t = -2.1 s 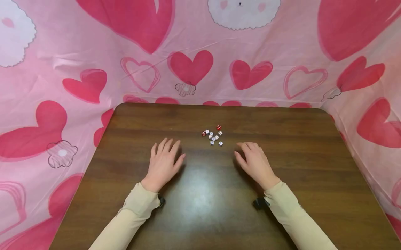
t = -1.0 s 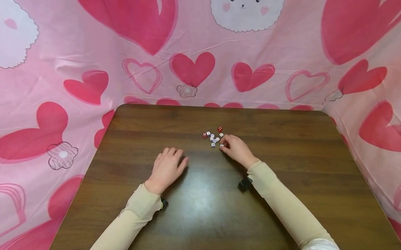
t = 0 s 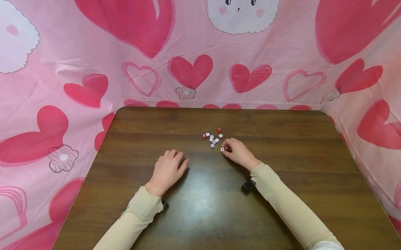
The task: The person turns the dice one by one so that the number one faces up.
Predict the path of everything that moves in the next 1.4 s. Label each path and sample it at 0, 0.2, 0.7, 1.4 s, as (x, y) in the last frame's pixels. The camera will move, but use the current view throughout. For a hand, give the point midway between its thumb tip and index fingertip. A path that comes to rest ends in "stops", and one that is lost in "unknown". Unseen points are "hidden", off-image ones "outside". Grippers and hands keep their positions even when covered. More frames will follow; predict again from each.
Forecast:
white die: (222, 149) (223, 152) (222, 162) (221, 163)
left hand: (185, 160) (186, 161) (187, 160) (204, 150)
right hand: (222, 152) (222, 155) (222, 165) (221, 166)

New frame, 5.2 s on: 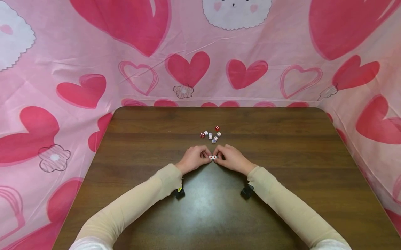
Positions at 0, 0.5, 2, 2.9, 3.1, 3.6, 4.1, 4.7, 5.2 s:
white die: (219, 134) (219, 134) (220, 136) (221, 138) (220, 138) (222, 142) (220, 156) stops
right hand: (214, 160) (218, 146) (221, 134) (221, 137) (221, 138) (222, 144) (220, 158) (218, 160) unknown

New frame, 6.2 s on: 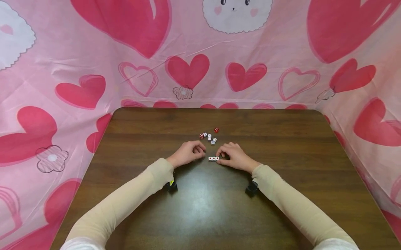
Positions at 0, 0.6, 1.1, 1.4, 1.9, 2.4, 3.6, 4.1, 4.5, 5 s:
left hand: (205, 154) (200, 136) (201, 136) (202, 138) (203, 141) (203, 139) (203, 142) (203, 141) (204, 143) (204, 145)

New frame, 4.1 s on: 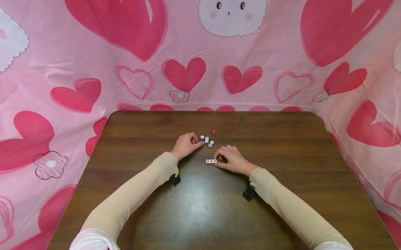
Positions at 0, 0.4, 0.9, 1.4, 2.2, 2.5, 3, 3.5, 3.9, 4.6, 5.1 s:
red die: (199, 143) (199, 143) (199, 144) (200, 145) (200, 145) (200, 146) (199, 146) (200, 147) (201, 152) (202, 161) (203, 161)
left hand: (200, 144) (201, 146) (201, 148) (201, 148) (201, 146) (201, 148) (201, 148) (200, 150) (201, 156) (202, 164) (203, 164)

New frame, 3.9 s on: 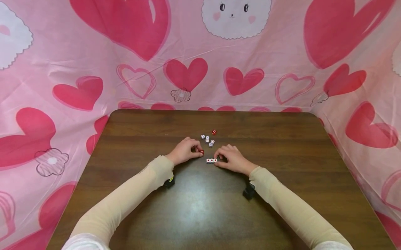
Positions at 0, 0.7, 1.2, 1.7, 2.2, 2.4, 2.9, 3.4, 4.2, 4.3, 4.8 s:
red die: (202, 152) (203, 160) stops
left hand: (202, 156) (203, 164) stops
right hand: (215, 163) (215, 163) (215, 163) (216, 155) (214, 142) (212, 142) (213, 144) stops

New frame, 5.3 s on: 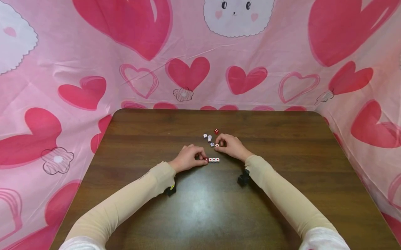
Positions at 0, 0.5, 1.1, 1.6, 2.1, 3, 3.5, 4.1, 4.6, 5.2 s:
white die: (217, 145) (217, 148) (222, 154) (222, 160) stops
right hand: (216, 147) (217, 149) (221, 158) (221, 163) (221, 163) (220, 152) (214, 145) stops

